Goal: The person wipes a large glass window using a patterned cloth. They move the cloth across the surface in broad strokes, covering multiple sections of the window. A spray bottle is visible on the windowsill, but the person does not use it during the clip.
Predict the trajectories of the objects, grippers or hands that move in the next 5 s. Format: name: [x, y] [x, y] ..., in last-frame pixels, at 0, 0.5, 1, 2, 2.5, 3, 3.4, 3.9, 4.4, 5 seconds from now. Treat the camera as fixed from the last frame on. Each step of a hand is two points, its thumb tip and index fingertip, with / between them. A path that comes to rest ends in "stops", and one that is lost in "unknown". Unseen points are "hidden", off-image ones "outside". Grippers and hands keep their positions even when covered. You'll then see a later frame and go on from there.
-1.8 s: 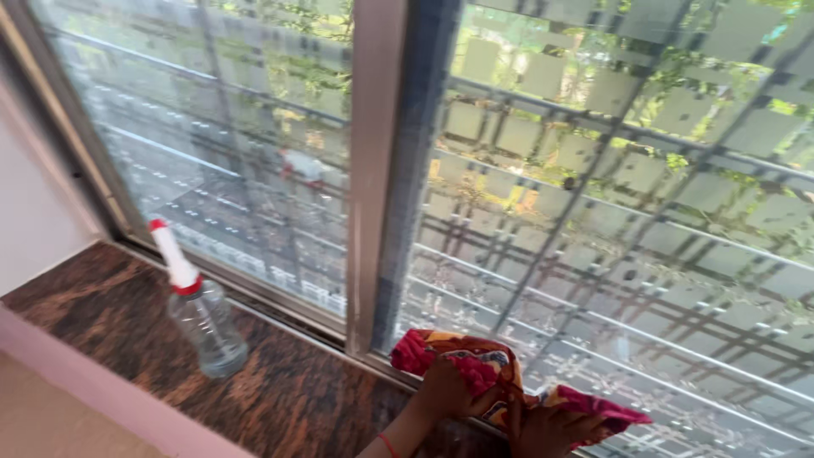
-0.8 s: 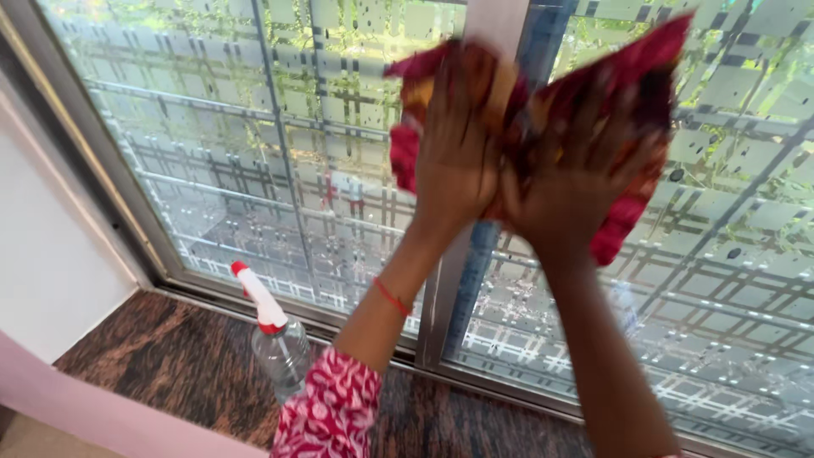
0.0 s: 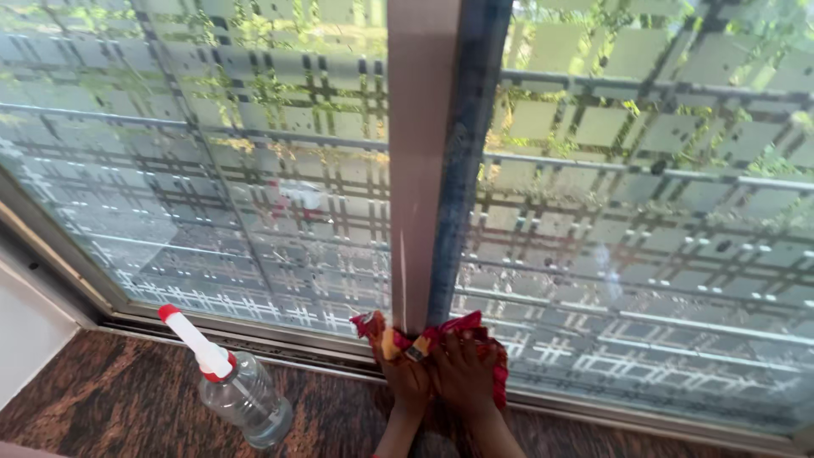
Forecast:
red and orange patterned cloth: [430, 354] [469, 377] [578, 394] [763, 417] outside outside outside outside outside outside
left hand: [411, 342]/[379, 320] [482, 374]/[482, 380] [591, 391]/[590, 397] [800, 426]/[760, 386] outside outside outside outside outside outside
right hand: [430, 363]/[436, 344] [491, 394]/[483, 360] [605, 408]/[593, 379] [760, 423]/[781, 408] outside outside outside outside [807, 434]/outside outside

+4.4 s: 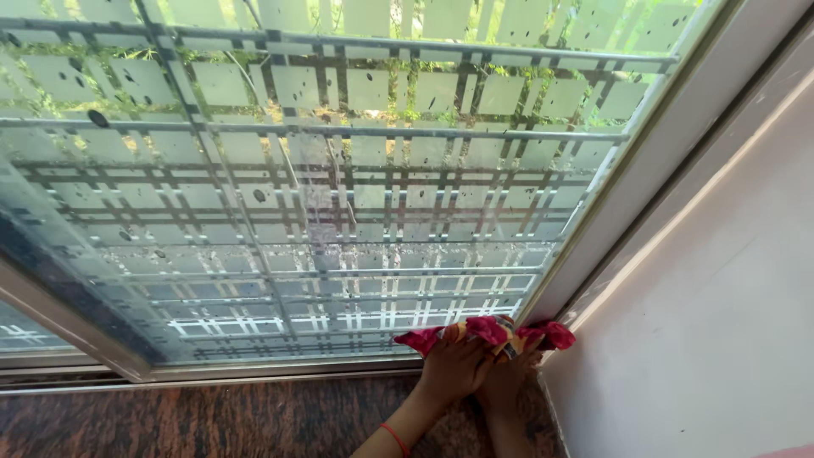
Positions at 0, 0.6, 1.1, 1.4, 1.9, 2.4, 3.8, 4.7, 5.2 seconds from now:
red and orange patterned cloth: [493, 338] [531, 50] [475, 215] [446, 298] [439, 114] [401, 199] [132, 184] outside outside
left hand: [492, 358]/[486, 350] [517, 54]/outside [458, 228]/[439, 211] [432, 310]/[415, 298] [372, 117]/[338, 59] [364, 202]/[342, 186] [116, 192]/[86, 169] outside [37, 279]/outside
right hand: [479, 345]/[537, 328] [535, 67]/outside [495, 212]/[528, 186] [451, 306]/[505, 288] [419, 103]/[570, 2] [397, 181]/[469, 170] [123, 183]/[181, 168] outside outside

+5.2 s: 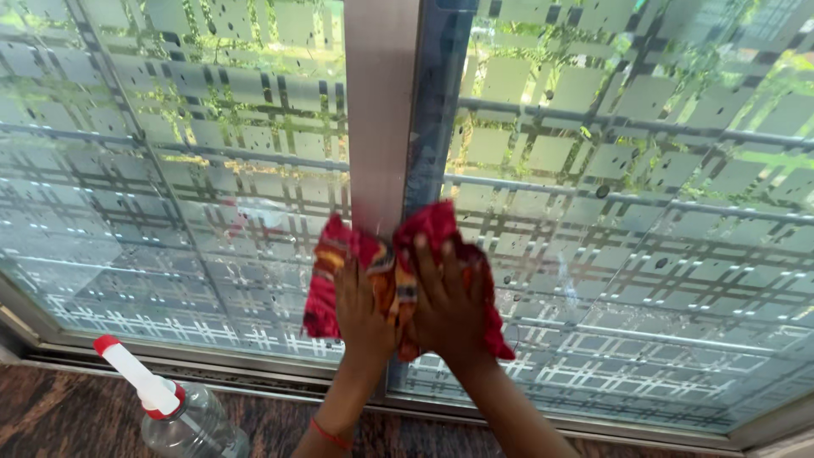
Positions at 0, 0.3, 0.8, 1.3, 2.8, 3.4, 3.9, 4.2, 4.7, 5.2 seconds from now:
red and orange patterned cloth: [401, 285] [394, 355] [430, 217] [432, 223] [579, 363] outside [761, 371] [644, 386] outside outside
left hand: [408, 300]/[364, 263] [403, 366]/[362, 336] [436, 224]/[413, 180] [433, 242]/[390, 198] [584, 356]/[509, 349] outside [750, 368]/[722, 364] [630, 393]/[605, 371] outside outside
right hand: [406, 292]/[412, 248] [399, 358]/[397, 323] [443, 229]/[447, 177] [439, 227]/[464, 197] [592, 366]/[594, 334] outside [763, 369]/outside [657, 393]/[671, 357] outside outside

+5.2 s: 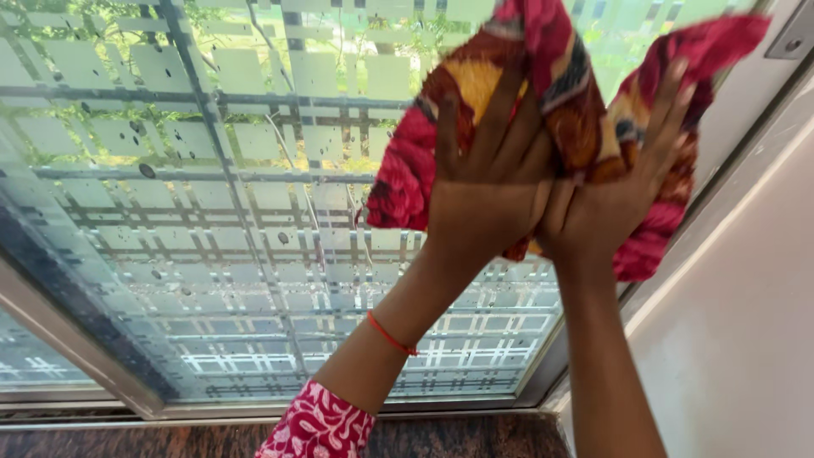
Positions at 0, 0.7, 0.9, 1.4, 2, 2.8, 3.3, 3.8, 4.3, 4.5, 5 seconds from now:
red and orange patterned cloth: [570, 146] [471, 343] [401, 359] [500, 160] [614, 145] [526, 353] [505, 392] [485, 156] [382, 243] [399, 205] [636, 81]
left hand: [553, 157]/[548, 110] [456, 349]/[449, 338] [389, 363]/[381, 357] [508, 170]/[480, 118] [602, 142]/[596, 110] [517, 360]/[519, 341] [485, 394]/[494, 379] [443, 176]/[447, 148] [352, 260]/[341, 261] [386, 225]/[367, 197] [653, 54]/outside
right hand: [582, 150]/[622, 89] [466, 336]/[499, 311] [402, 365]/[420, 325] [514, 148]/[551, 90] [637, 172]/[751, 124] [524, 343]/[582, 338] [493, 385]/[553, 367] [484, 142]/[574, 61] [403, 257]/[385, 218] [421, 224]/[416, 191] [610, 111]/[636, 79]

